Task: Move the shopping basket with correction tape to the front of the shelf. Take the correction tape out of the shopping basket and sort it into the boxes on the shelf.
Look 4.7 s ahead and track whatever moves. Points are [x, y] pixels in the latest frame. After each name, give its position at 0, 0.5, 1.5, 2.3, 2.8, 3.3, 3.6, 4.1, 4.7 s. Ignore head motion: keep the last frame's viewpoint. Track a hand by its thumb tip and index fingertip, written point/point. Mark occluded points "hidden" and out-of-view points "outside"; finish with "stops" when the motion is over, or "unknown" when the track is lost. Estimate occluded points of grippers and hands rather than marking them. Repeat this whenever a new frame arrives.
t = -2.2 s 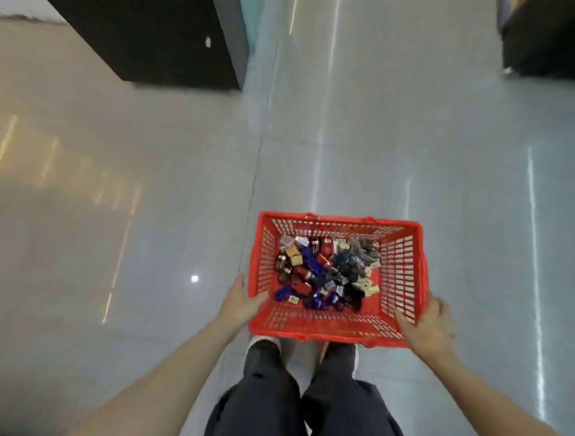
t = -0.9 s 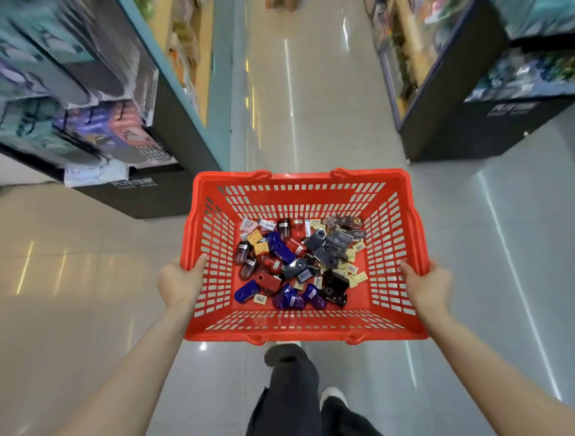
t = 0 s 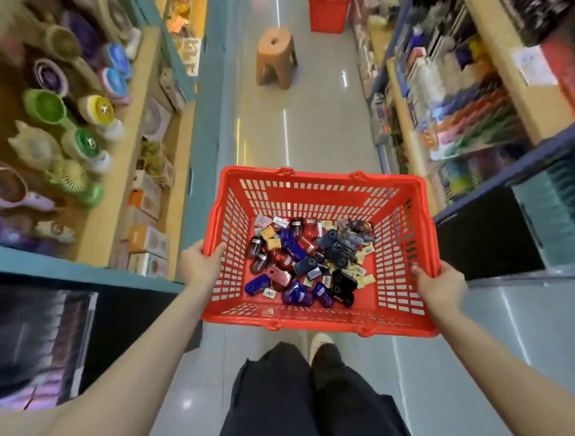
red shopping basket with erasers and mixed stationery: [321, 252] [305, 83] outside outside outside [326, 27] [326, 40] [338, 41] [338, 40]
left hand: [226, 239]/[220, 243] [231, 74]/[226, 76] outside outside outside [323, 4]/[326, 5] [323, 17]/[326, 18] [331, 20]/[333, 19] [330, 43]/[332, 44]
right hand: [411, 261]/[420, 260] [376, 88]/[384, 93] outside outside outside [327, 42]/[325, 48] [327, 56]/[327, 61] [340, 56]/[342, 61] [330, 55]/[332, 62]

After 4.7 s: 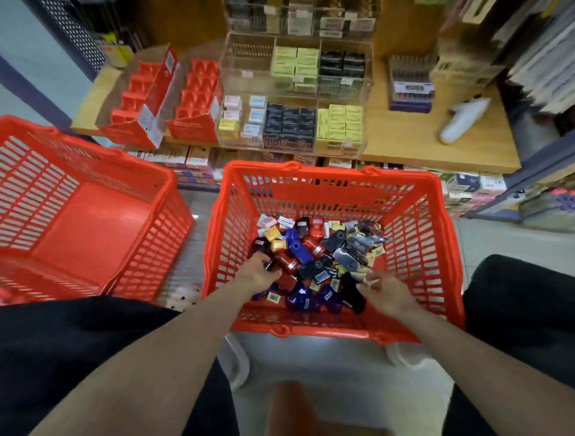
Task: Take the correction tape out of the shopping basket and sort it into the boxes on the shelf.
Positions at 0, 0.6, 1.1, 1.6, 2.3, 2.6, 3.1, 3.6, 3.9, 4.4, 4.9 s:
bunch of red and black correction tapes: hidden hidden hidden [302, 254] [282, 260] [280, 256] [269, 259] [267, 247] [272, 222] [33, 217] [78, 254]
bunch of blue and black correction tapes: hidden [297, 247] [297, 247] [297, 247] [297, 247] [297, 247] [298, 246] [295, 235] [305, 209] [86, 185] [136, 207]
left hand: [281, 271]/[269, 259] [272, 245]/[275, 234] [279, 292]/[292, 269] [305, 233]/[301, 242] [298, 252]/[281, 248] [298, 254]/[285, 245] [284, 249]/[272, 245] [285, 238]/[270, 236] [290, 214]/[282, 201] [57, 200]/[52, 193] [94, 237]/[87, 239]
right hand: [357, 284]/[366, 280] [344, 275]/[351, 259] [343, 268]/[347, 250] [302, 263]/[308, 248] [302, 268]/[302, 249] [311, 257]/[307, 242] [300, 256]/[305, 237] [291, 236]/[298, 223] [296, 205]/[298, 193] [66, 196]/[69, 171] [128, 217]/[136, 201]

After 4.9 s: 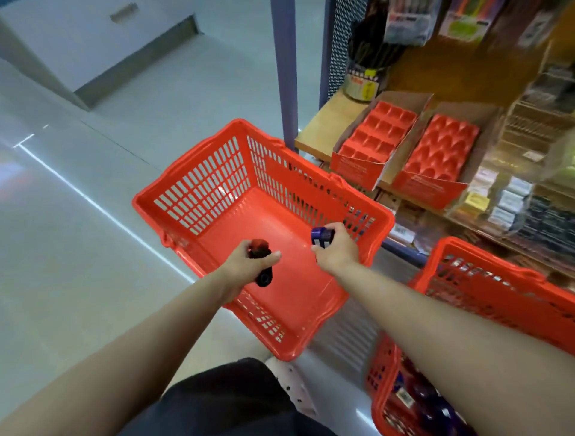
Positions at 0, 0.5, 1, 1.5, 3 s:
second red shopping basket: [262, 236] [291, 275] [280, 260] stops
bunch of red and black correction tapes: [261, 262] [284, 273] [294, 281] stops
bunch of blue and black correction tapes: [322, 236] [331, 280] [328, 271] stops
bunch of red correction tapes: hidden hidden hidden [479, 387] [443, 333]
left hand: [282, 253]/[270, 249] [301, 278]/[288, 262] [306, 288]/[286, 269] [400, 275]/[410, 280] [455, 341]/[439, 321]
right hand: [313, 244]/[323, 230] [326, 288]/[335, 282] [330, 278]/[342, 263] [473, 293]/[466, 289] [470, 372]/[481, 349]

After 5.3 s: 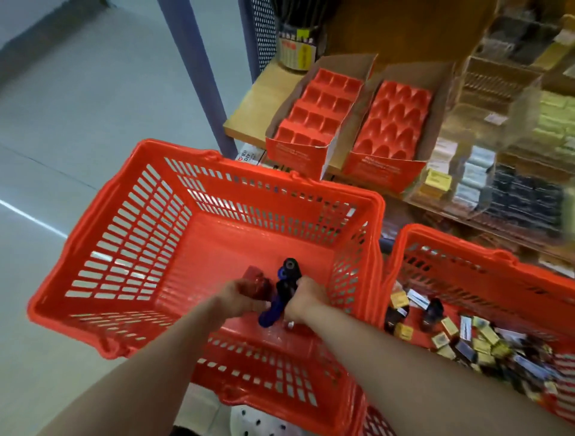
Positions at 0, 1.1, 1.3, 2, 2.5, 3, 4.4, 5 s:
bunch of red correction tapes: [257, 284] [272, 276] stops
bunch of dark brown correction tapes: hidden [396, 327] [396, 326] [400, 332] [399, 348] [423, 381] [248, 288] [262, 298]
bunch of black and maroon correction tapes: hidden [450, 310] [438, 311] [442, 317] [489, 377] [467, 395] [299, 291] [288, 300]
left hand: [265, 310]/[264, 298] [395, 355]/[386, 308] [403, 342]/[391, 315] [417, 346]/[408, 335] [411, 363]/[400, 342] [439, 417]/[425, 367] [271, 303]/[275, 263] [266, 316]/[267, 290]
right hand: [286, 304]/[298, 285] [440, 311]/[449, 299] [425, 317]/[446, 300] [432, 323]/[444, 305] [461, 382]/[477, 368] [458, 400]/[458, 380] [290, 294]/[289, 270] [292, 297]/[297, 287]

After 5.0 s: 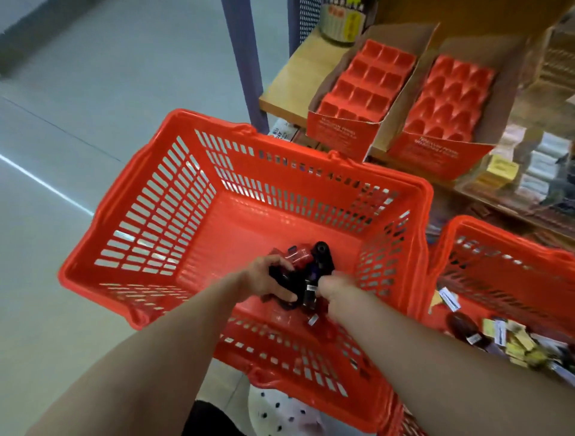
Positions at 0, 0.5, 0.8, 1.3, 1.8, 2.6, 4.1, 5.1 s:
bunch of dark brown correction tapes: [286, 283] [287, 316] stops
bunch of black and maroon correction tapes: [312, 288] [321, 303] [321, 303] hidden hidden hidden hidden hidden
bunch of purple and black correction tapes: hidden [486, 435] [486, 435] [486, 435] [480, 435] [483, 435] [489, 416] [304, 263]
left hand: [289, 301]/[291, 275] [481, 281]/[484, 278] [480, 348]/[493, 329] [494, 352]/[488, 325] outside/[452, 390] outside/[474, 404] outside/[484, 403] [305, 276]/[300, 246]
right hand: [316, 285]/[320, 275] [546, 370]/[539, 365] outside [573, 412]/outside outside/[527, 416] outside [513, 418]/[501, 403] [326, 261]/[328, 249]

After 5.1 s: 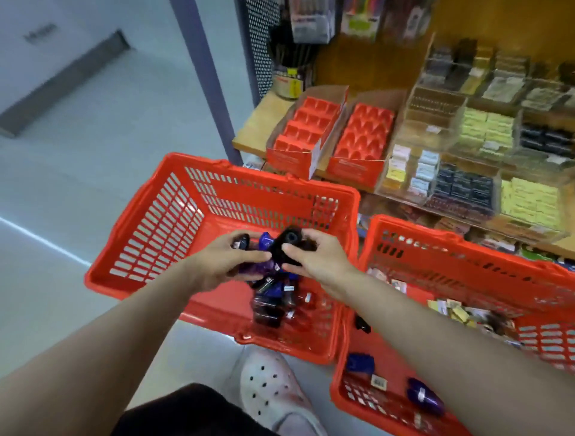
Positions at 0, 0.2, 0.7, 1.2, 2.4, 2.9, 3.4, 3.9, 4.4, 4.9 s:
bunch of purple and black correction tapes: [270, 252] [257, 279] [274, 297] stops
purple correction tape: [425, 396] [425, 396] [425, 396] [425, 396] [465, 340] [370, 239] [280, 289] [310, 320] hidden hidden
dark maroon correction tape: [362, 323] [362, 323] [362, 323] [362, 323] [445, 349] [357, 265] hidden hidden hidden hidden
blue correction tape: [360, 363] [360, 363] [360, 363] [360, 363] [360, 363] [360, 363] [360, 363] [360, 363] [364, 367] [394, 312]
left hand: [271, 260]/[268, 242] [261, 291]/[257, 277] [259, 270]/[263, 257] [426, 346]/[426, 335] [439, 318]/[440, 329] [367, 224]/[366, 232] [290, 290]/[277, 280] [347, 253]/[354, 252] [361, 364]/[374, 344] [402, 321]/[398, 308]
right hand: [284, 247]/[285, 239] [264, 289]/[266, 277] [311, 259]/[300, 245] [475, 386]/[472, 381] [466, 341]/[462, 339] [378, 247]/[366, 239] [308, 248]/[304, 237] [413, 283]/[403, 280] [489, 371]/[481, 368] [442, 349]/[461, 317]

